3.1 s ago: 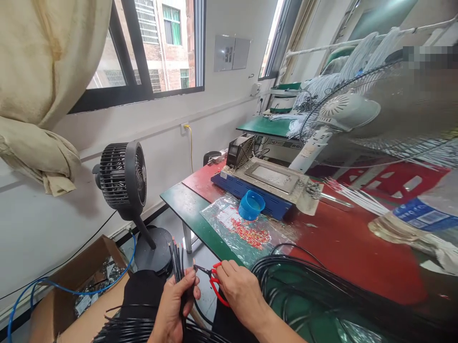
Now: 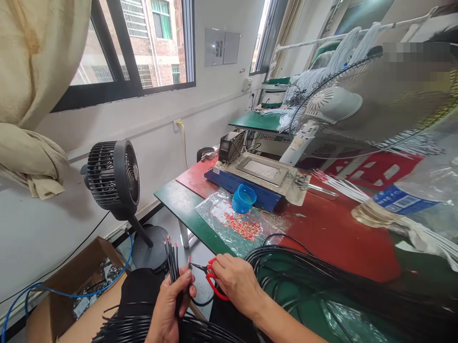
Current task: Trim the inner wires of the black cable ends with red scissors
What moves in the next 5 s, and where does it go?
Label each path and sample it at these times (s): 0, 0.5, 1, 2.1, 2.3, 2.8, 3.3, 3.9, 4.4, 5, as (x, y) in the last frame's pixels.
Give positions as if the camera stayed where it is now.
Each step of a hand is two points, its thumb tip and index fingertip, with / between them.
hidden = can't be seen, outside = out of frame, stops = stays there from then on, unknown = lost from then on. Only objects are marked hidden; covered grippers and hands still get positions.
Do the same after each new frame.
red-handled scissors: (210, 274) (224, 269) (224, 269) (214, 270) (213, 268) (213, 270) (210, 269) (212, 272) (222, 272) (221, 274)
bundle of black cables: (174, 272) (188, 273) (188, 274) (179, 272) (175, 271) (176, 271) (175, 272) (174, 270) (183, 272) (184, 274)
single black cable: (198, 303) (212, 306) (211, 305) (201, 307) (197, 306) (199, 309) (196, 309) (196, 312) (204, 310) (208, 310)
left hand: (191, 269)/(192, 270) (205, 274)/(207, 282) (205, 274)/(206, 283) (191, 268)/(195, 273) (187, 266)/(192, 273) (191, 268)/(196, 275) (188, 267)/(192, 272) (190, 269)/(195, 272) (201, 274)/(202, 277) (198, 273)/(203, 280)
right hand: (212, 267)/(215, 274) (210, 267)/(210, 275) (208, 265)/(207, 271) (210, 270)/(212, 264) (213, 265)/(216, 262) (215, 262)/(217, 267) (209, 267)/(213, 264) (214, 263)/(217, 270) (206, 268)/(207, 273) (205, 274)/(204, 275)

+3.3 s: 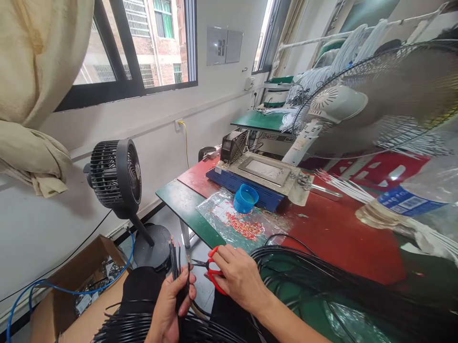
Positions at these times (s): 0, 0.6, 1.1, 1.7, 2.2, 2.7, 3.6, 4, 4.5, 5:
red-handled scissors: (211, 268) (213, 270) (223, 271) (222, 273) (224, 273) (210, 281) (217, 284) (218, 289) (217, 289) (224, 269)
bundle of black cables: (176, 271) (175, 269) (184, 271) (185, 272) (187, 273) (176, 271) (171, 265) (173, 261) (174, 260) (180, 265)
single black cable: (198, 307) (197, 310) (205, 308) (209, 309) (210, 307) (201, 307) (197, 299) (197, 296) (196, 295) (204, 302)
left hand: (189, 266)/(194, 271) (191, 268)/(196, 271) (202, 273)/(203, 275) (199, 272)/(204, 279) (204, 274)/(208, 281) (189, 268)/(195, 272) (183, 261)/(188, 260) (188, 262)/(190, 263) (194, 263)/(192, 266) (197, 271)/(197, 267)
right hand: (210, 266)/(214, 263) (216, 262)/(218, 269) (207, 267)/(208, 272) (206, 273)/(205, 274) (208, 268)/(207, 279) (206, 281)/(208, 275) (201, 286)/(208, 286) (199, 292)/(209, 295) (201, 286)/(224, 296) (209, 262)/(210, 275)

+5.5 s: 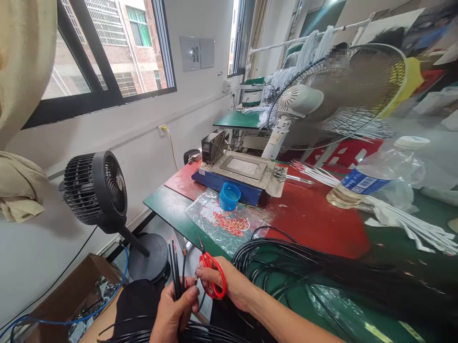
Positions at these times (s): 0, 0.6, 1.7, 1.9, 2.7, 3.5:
single black cable: (200, 307) (201, 304) (196, 283) (195, 282) (196, 285) (201, 301)

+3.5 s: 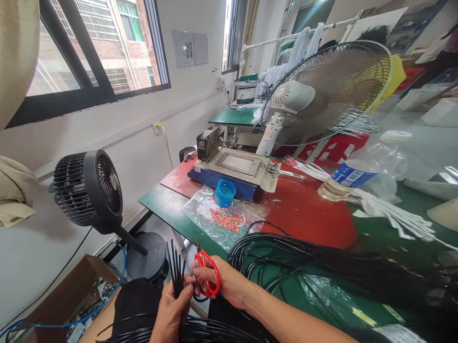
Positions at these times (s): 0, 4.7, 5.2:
red-handled scissors: (205, 270) (244, 150) (243, 149)
single black cable: (198, 297) (238, 201) (238, 201)
left hand: (193, 282)/(194, 286) (198, 148)/(198, 149) (196, 145)/(194, 146)
right hand: (192, 270)/(194, 277) (241, 151)/(243, 155) (240, 151)/(242, 154)

